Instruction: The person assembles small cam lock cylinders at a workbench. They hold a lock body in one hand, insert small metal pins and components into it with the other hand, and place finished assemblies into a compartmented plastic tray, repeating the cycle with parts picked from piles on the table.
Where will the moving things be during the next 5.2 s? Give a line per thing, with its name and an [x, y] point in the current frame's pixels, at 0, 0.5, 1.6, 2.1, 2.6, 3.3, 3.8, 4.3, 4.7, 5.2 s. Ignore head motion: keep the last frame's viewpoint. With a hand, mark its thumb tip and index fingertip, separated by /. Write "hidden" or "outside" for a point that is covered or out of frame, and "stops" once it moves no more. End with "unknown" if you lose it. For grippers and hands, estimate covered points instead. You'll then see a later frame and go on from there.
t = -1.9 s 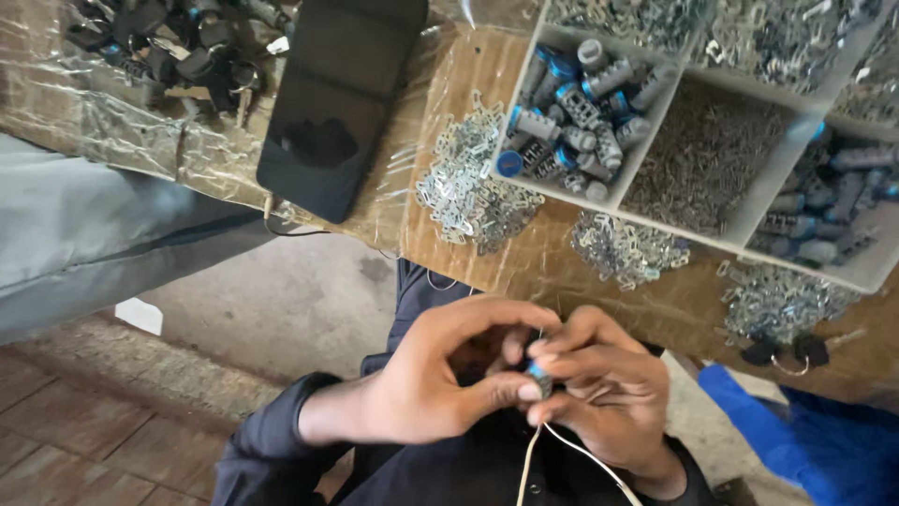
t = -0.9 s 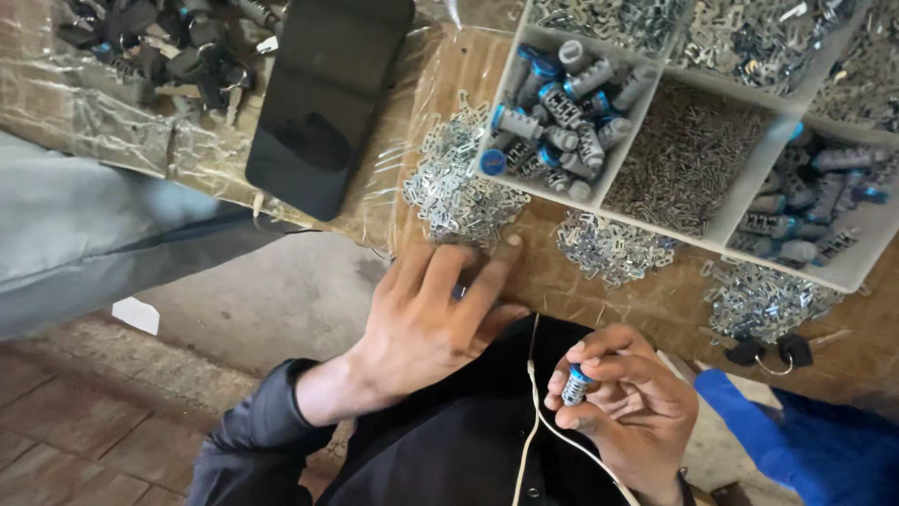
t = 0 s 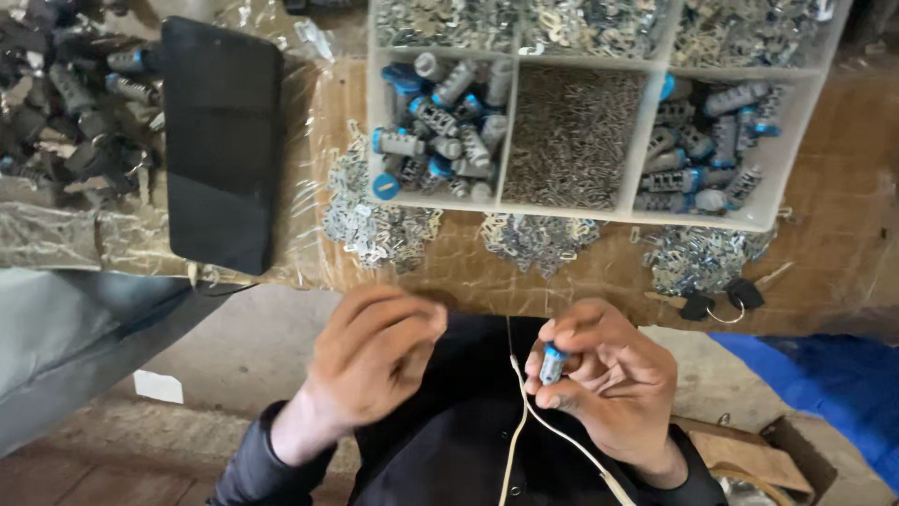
grey lock cylinder with blue cap: [552, 364] [569, 361] [539, 378] [602, 369] [555, 343] [546, 330] [576, 383] [541, 404] [814, 374] [519, 341]
pair of black-headed keys on a ring: [722, 301] [722, 301] [722, 301] [722, 301] [722, 301] [722, 301] [722, 301] [722, 301] [734, 298] [430, 338]
left hand: [440, 325]/[445, 315] [551, 380]/[571, 368] [511, 386]/[527, 343] [517, 332]/[520, 313] [431, 296]/[430, 289] [516, 356]/[549, 347] [562, 398]/[584, 394] [532, 409]/[564, 397] [679, 326]/[718, 295] [466, 348]/[456, 334]
right hand: [541, 391]/[559, 344] [563, 385]/[574, 339] [536, 407]/[546, 356] [587, 398]/[612, 347] [543, 367]/[565, 317] [539, 353]/[553, 310] [573, 409]/[584, 361] [541, 420]/[553, 377] [810, 387]/[809, 371] [537, 343]/[535, 316]

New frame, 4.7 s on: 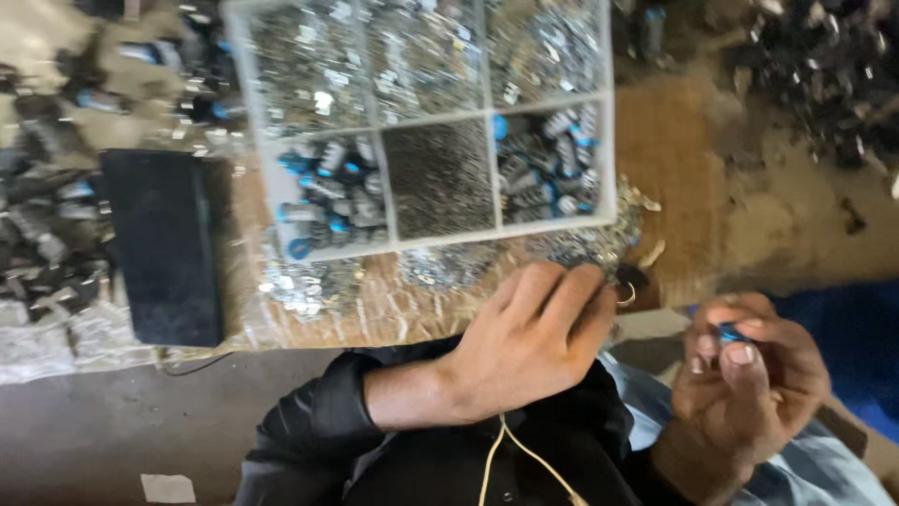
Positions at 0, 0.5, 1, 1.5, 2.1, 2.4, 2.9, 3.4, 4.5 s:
grey lock cylinder with blue cap: [730, 335] [472, 361] hidden hidden hidden hidden hidden hidden hidden
pair of black-headed keys on a ring: [625, 282] [376, 375] hidden hidden hidden hidden hidden hidden hidden
grey lock cylinder with blue cap: hidden hidden hidden [543, 139] [501, 141] [504, 157] [498, 172] [489, 180] [486, 177]
left hand: [593, 317]/[612, 283] [416, 378]/[400, 366] [404, 224]/[421, 167] [441, 183]/[447, 139] [442, 184]/[440, 147] [461, 183]/[451, 168] [465, 191]/[457, 168] stops
right hand: [728, 347]/[727, 332] [488, 360]/[483, 335] [537, 203]/[526, 171] [536, 152]/[516, 94] [516, 172]/[508, 92] [508, 190]/[508, 129] [508, 193]/[509, 145] [500, 194]/[501, 168] [497, 191]/[499, 152]

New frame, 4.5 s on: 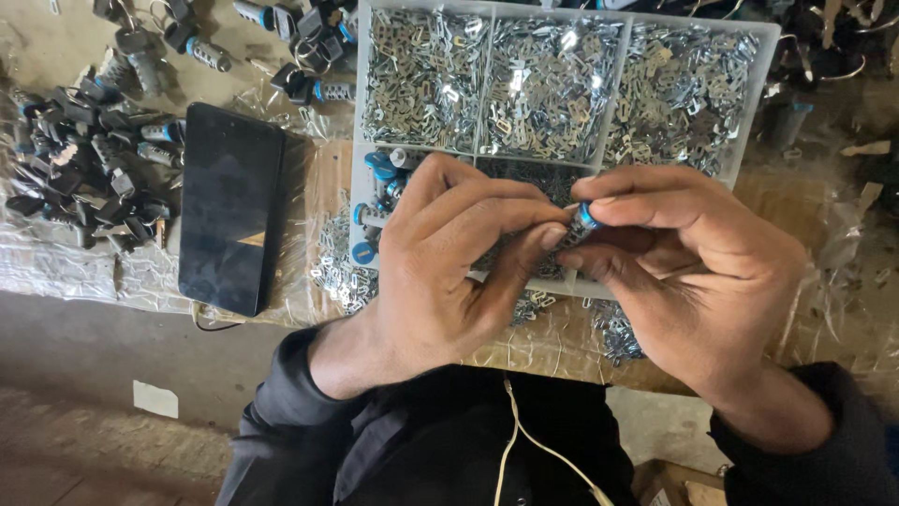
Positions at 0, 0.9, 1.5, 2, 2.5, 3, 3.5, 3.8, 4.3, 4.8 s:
grey lock cylinder with blue cap: [577, 226] [586, 222] [604, 195] [582, 228] [575, 236] [581, 239] [604, 200] [591, 218] [567, 245] [595, 222]
left hand: [554, 233]/[553, 215] [559, 236]/[555, 215] [553, 217]/[550, 202] [553, 232]/[550, 217] [557, 255]/[543, 233] [543, 251]/[535, 234] [550, 233]/[547, 216] [557, 247]/[555, 222] [545, 269]/[537, 247] [552, 236]/[558, 215]
right hand: [584, 241]/[601, 206] [583, 243]/[605, 204] [592, 226]/[620, 167] [576, 243]/[601, 204] [574, 250]/[590, 220] [576, 246]/[598, 219] [594, 222]/[624, 178] [585, 230]/[606, 191] [580, 245]/[588, 226] [594, 235]/[619, 190]

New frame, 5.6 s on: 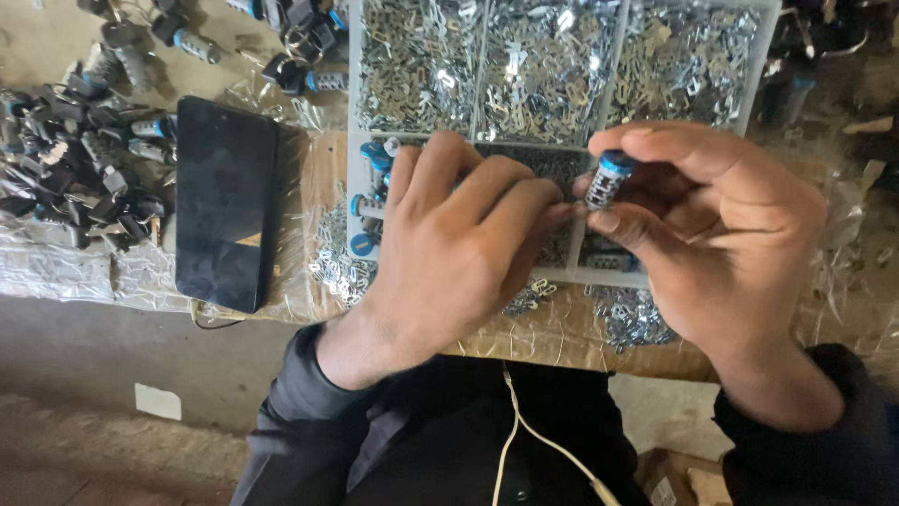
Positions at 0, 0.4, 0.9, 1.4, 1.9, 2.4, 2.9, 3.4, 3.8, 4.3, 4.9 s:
grey lock cylinder with blue cap: [607, 181] [609, 149] [651, 406] [601, 401] [640, 398] [759, 361] [639, 419] [493, 413] [489, 413] [501, 408] [549, 401]
pair of black-headed keys on a ring: hidden hidden hidden hidden [547, 390] [687, 343] [673, 346] stops
left hand: [556, 214]/[542, 195] [539, 185]/[565, 158] outside [782, 86]/[792, 83] [536, 386]/[550, 404] [615, 381]/[644, 357] [488, 368]/[514, 348] [411, 368]/[417, 321] [432, 346]/[416, 302] [397, 360]/[404, 337] [534, 413]/[542, 402]
right hand: [601, 211]/[627, 146] [600, 188]/[630, 115] [642, 439]/[675, 399] [596, 422]/[625, 394] [630, 417]/[661, 395] [740, 378]/[800, 370] [621, 446]/[667, 411] [492, 435]/[496, 384] [490, 437]/[489, 393] [502, 433]/[506, 385] [543, 427]/[554, 384]

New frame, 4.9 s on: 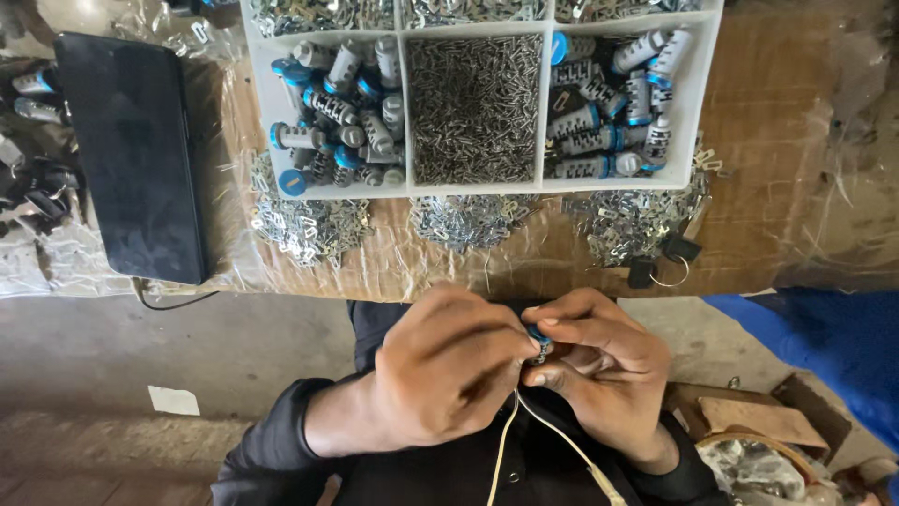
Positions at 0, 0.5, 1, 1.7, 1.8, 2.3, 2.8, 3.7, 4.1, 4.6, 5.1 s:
grey lock cylinder with blue cap: [539, 344] [519, 352] [525, 353] [527, 346] [524, 351] [546, 369] [585, 378] [525, 382] [601, 372] [598, 381] [576, 376]
left hand: [521, 356]/[526, 342] [451, 331]/[463, 298] [455, 343]/[467, 329] [511, 357]/[511, 345] [512, 351]/[513, 343] [511, 365]/[529, 303] [546, 320]/[536, 247] [512, 390]/[531, 329] [552, 298]/[559, 233] [548, 305]/[547, 250] [496, 334]/[511, 307]
right hand: [535, 372]/[543, 325] [513, 378]/[519, 328] [522, 381]/[534, 326] [521, 379]/[533, 328] [521, 376]/[531, 329] [540, 398]/[553, 355] [580, 417]/[602, 368] [525, 406]/[535, 362] [581, 395]/[613, 350] [588, 404]/[608, 364] [573, 396]/[586, 355]

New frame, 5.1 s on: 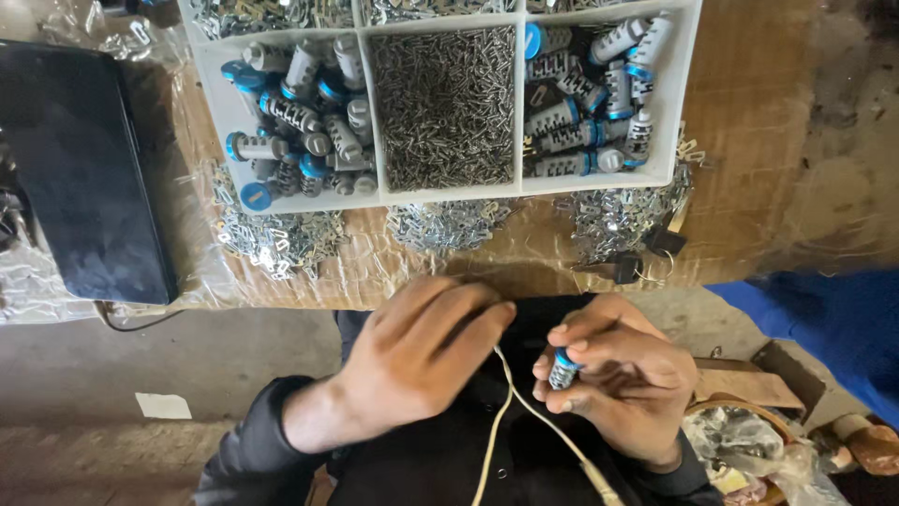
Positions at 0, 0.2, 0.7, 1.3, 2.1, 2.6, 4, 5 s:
grey lock cylinder with blue cap: [563, 370] [536, 352] [507, 349] [494, 357] [518, 336] [459, 399] [562, 354] [585, 327]
pair of black-headed keys on a ring: [649, 254] [649, 254] [649, 254] [649, 254] [649, 254] [649, 254] [649, 254] [327, 328]
left hand: [481, 332]/[494, 305] [405, 308]/[409, 298] [491, 375]/[477, 348] [381, 328]/[386, 282] [488, 366]/[497, 356] [441, 410]/[451, 381] [537, 374]/[544, 317] [438, 362]/[422, 321]
right hand: [561, 389]/[572, 348] [533, 377]/[548, 319] [512, 385]/[514, 337] [493, 376]/[492, 330] [515, 358]/[520, 313] [476, 413]/[462, 371] [584, 340]/[592, 332] [594, 318]/[598, 292]

